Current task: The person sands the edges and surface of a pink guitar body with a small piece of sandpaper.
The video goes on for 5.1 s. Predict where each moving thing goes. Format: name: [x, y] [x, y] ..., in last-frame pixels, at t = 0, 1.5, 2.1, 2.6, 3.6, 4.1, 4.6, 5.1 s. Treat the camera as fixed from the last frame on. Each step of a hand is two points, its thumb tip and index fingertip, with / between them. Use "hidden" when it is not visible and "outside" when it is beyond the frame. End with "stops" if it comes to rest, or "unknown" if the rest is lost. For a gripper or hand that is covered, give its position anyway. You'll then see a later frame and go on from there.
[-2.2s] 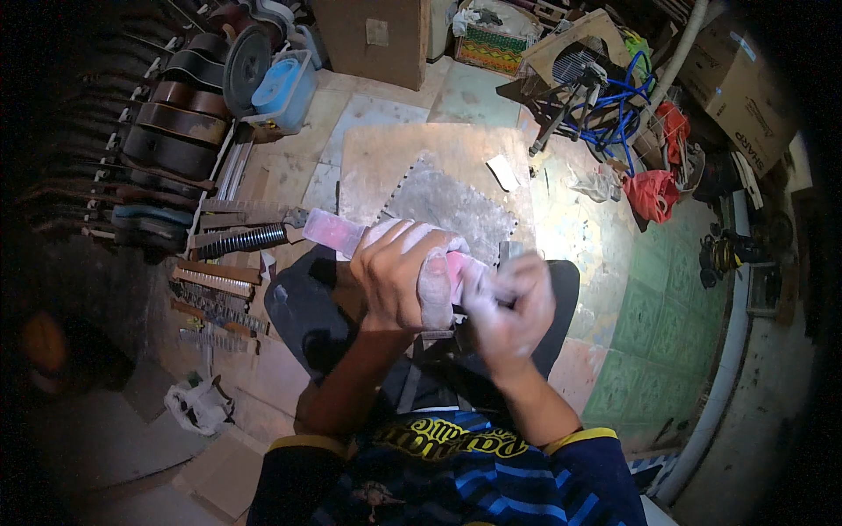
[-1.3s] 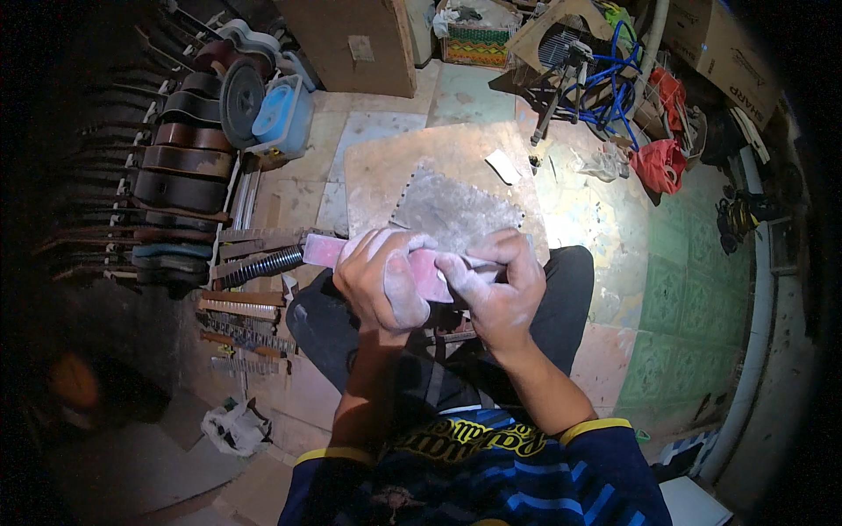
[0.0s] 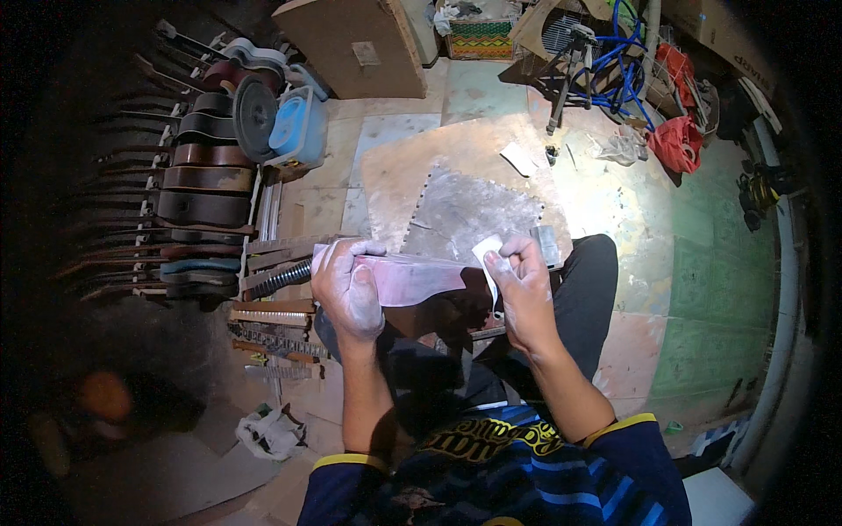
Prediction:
pink guitar body: [401, 281] [436, 288] [435, 291] [436, 293] [449, 286] stops
small white piece of sandpaper: [488, 256] [473, 288] [475, 304] [493, 306] [496, 308] [497, 310] [492, 308] [487, 285]
left hand: [368, 263]/[374, 247] [430, 316]/[431, 301] [425, 318]/[429, 313] [439, 307]/[437, 292] [436, 299]/[433, 297] [430, 299]/[428, 296] [428, 300]/[424, 294] [444, 308]/[442, 296]
right hand: [485, 257]/[491, 254] [474, 316]/[467, 300] [465, 323]/[465, 305] [480, 325]/[476, 307] [483, 332]/[481, 317] [483, 325]/[481, 307] [481, 323]/[479, 304] [479, 322]/[476, 298]

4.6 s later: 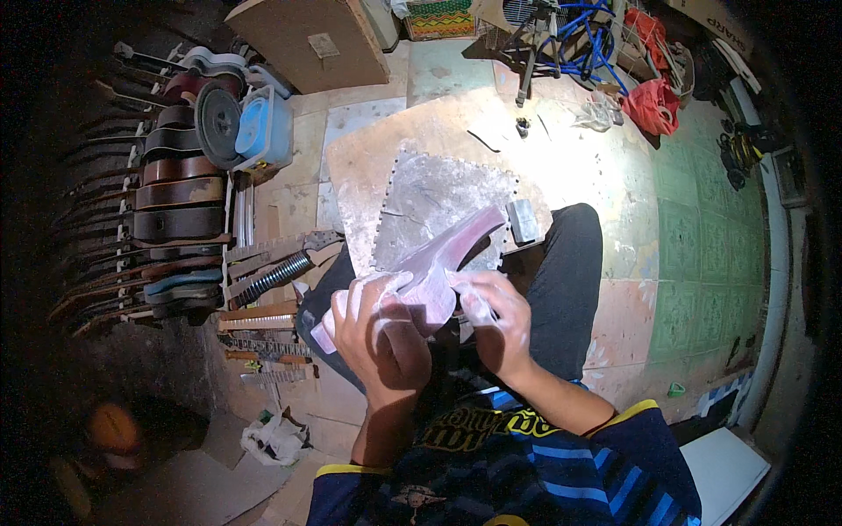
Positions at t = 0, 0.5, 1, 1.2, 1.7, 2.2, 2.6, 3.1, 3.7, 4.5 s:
pink guitar body: [416, 276] [412, 277] [411, 278] [411, 283] [411, 283] [415, 282] [413, 285] [427, 279] [449, 277] [461, 269]
small white piece of sandpaper: [468, 293] [458, 271] [463, 274] [468, 282] [469, 287] [487, 259] [472, 274] [529, 257] [535, 260] [569, 245]
left hand: [395, 295]/[393, 287] [414, 300]/[412, 287] [428, 296]/[418, 288] [435, 306]/[425, 302] [439, 302]/[426, 300] [414, 316]/[411, 310] [424, 315]/[422, 314] [522, 313]/[466, 262] [521, 300]/[491, 260] [517, 295]/[486, 254]
right hand: [457, 311]/[454, 290] [454, 311]/[448, 285] [465, 296]/[453, 278] [474, 292]/[462, 281] [473, 298]/[464, 283] [492, 266]/[481, 242] [495, 296]/[470, 265] [527, 278]/[503, 250] [570, 296]/[533, 259] [585, 289]/[560, 239]

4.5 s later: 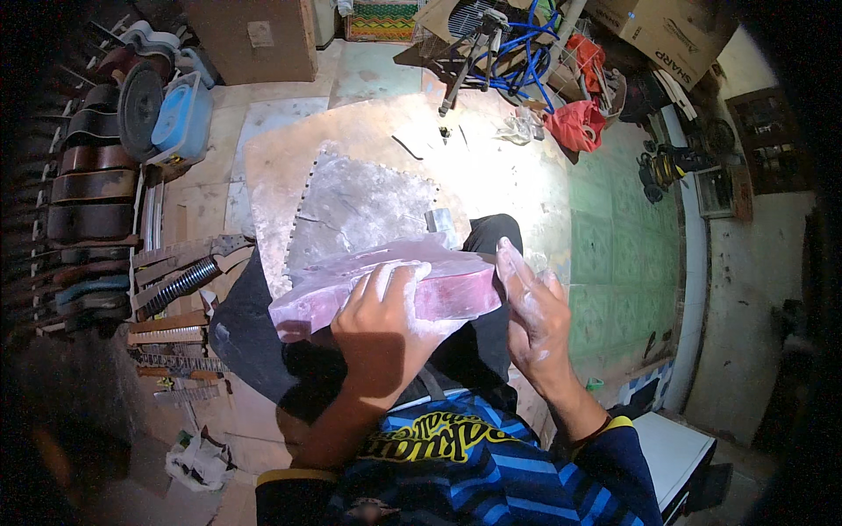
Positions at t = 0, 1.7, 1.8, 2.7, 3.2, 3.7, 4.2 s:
pink guitar body: [392, 284] [387, 283] [387, 283] [380, 293] [393, 284] [393, 273] [368, 251]
small white piece of sandpaper: [504, 260] [432, 268] [431, 268] [435, 285] [439, 281] [519, 250] [485, 185]
left hand: [450, 309]/[420, 269] [431, 286]/[403, 223] [431, 288]/[401, 224] [443, 300]/[382, 234] [445, 290]/[382, 210] [447, 282]/[399, 211] [411, 250]/[366, 213]
right hand: [517, 302]/[498, 255] [474, 309]/[439, 272] [465, 312]/[428, 277] [477, 306]/[450, 289] [495, 302]/[446, 266] [542, 275]/[512, 240] [500, 231]/[478, 179]

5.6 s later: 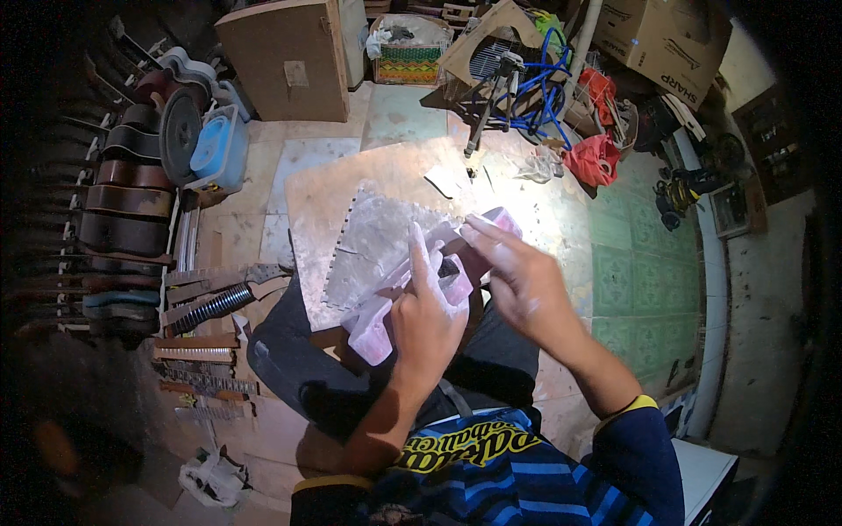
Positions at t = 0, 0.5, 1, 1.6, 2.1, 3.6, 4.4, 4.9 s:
pink guitar body: [429, 280] [429, 277] [434, 283] [428, 272] [430, 271] [411, 259] [396, 243] [384, 231]
small white piece of sandpaper: [468, 229] [478, 219] [473, 239] [488, 222] [453, 248] [469, 185] [414, 229] [418, 236]
left hand: [457, 286]/[403, 225] [456, 286]/[394, 224] [454, 297]/[395, 236] [451, 274]/[425, 238] [447, 280]/[425, 243] [444, 257]/[412, 228] [396, 233]/[356, 201] [348, 191]/[330, 179]
right hand: [494, 277]/[473, 231] [501, 279]/[477, 218] [489, 298]/[470, 230] [497, 283]/[488, 221] [471, 305]/[445, 255] [491, 230]/[465, 181] [420, 248]/[416, 217] [410, 257]/[425, 215]

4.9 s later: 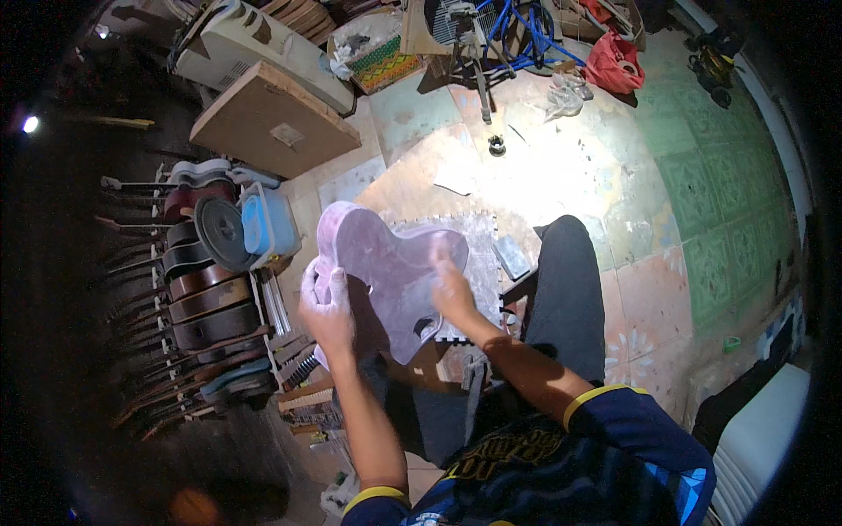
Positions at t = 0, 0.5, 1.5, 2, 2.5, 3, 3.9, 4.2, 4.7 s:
pink guitar body: [387, 280] [385, 284] [392, 286] [386, 287] [387, 289] [395, 292] [383, 290] [395, 279] [411, 241]
small white piece of sandpaper: [439, 254] [415, 255] [357, 295] [365, 298] [373, 326] [375, 367] [407, 312] [380, 335] [388, 283]
left hand: [334, 265]/[319, 257] [320, 278]/[329, 263] [330, 279]/[358, 256] [312, 289]/[352, 253] [346, 282]/[361, 253] [376, 284]/[389, 271] [317, 305]/[341, 281] [402, 354]/[366, 331] [415, 276]/[380, 251]
right hand: [441, 275]/[437, 230] [417, 287]/[413, 237] [399, 327]/[346, 311] [417, 325]/[360, 306] [424, 344]/[375, 333] [413, 372]/[369, 364] [426, 330]/[397, 307] [421, 352]/[377, 341] [440, 306]/[383, 286]

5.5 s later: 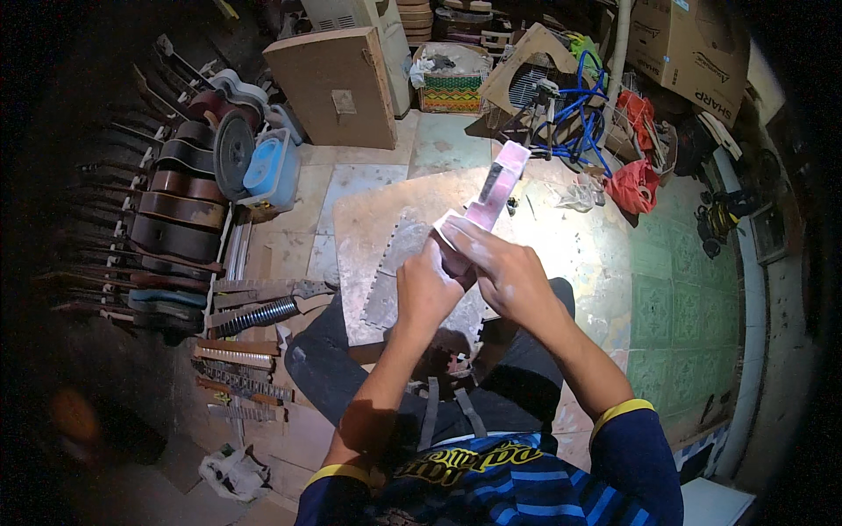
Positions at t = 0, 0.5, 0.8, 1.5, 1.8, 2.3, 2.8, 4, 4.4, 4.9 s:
pink guitar body: [474, 224] [463, 222] [476, 215] [477, 217] [486, 223] [486, 225] [485, 228] [484, 240] [488, 244] [478, 248]
small white piece of sandpaper: [450, 227] [459, 231] [477, 212] [481, 224] [486, 227] [487, 222] [483, 219] [478, 251] [565, 163] [523, 193]
left hand: [466, 267]/[445, 233] [449, 261]/[430, 230] [466, 263]/[445, 227] [463, 263]/[439, 228] [468, 270]/[450, 234] [470, 270]/[450, 233] [473, 273]/[454, 237] [467, 286]/[446, 252] [464, 295]/[443, 257] [449, 297]/[431, 265]
right hand: [486, 269]/[450, 226] [488, 267]/[461, 230] [512, 252]/[474, 220] [512, 267]/[476, 228] [517, 270]/[480, 233] [517, 263]/[479, 222] [512, 262]/[477, 218] [498, 294]/[485, 245] [579, 212]/[559, 169] [543, 241]/[514, 196]

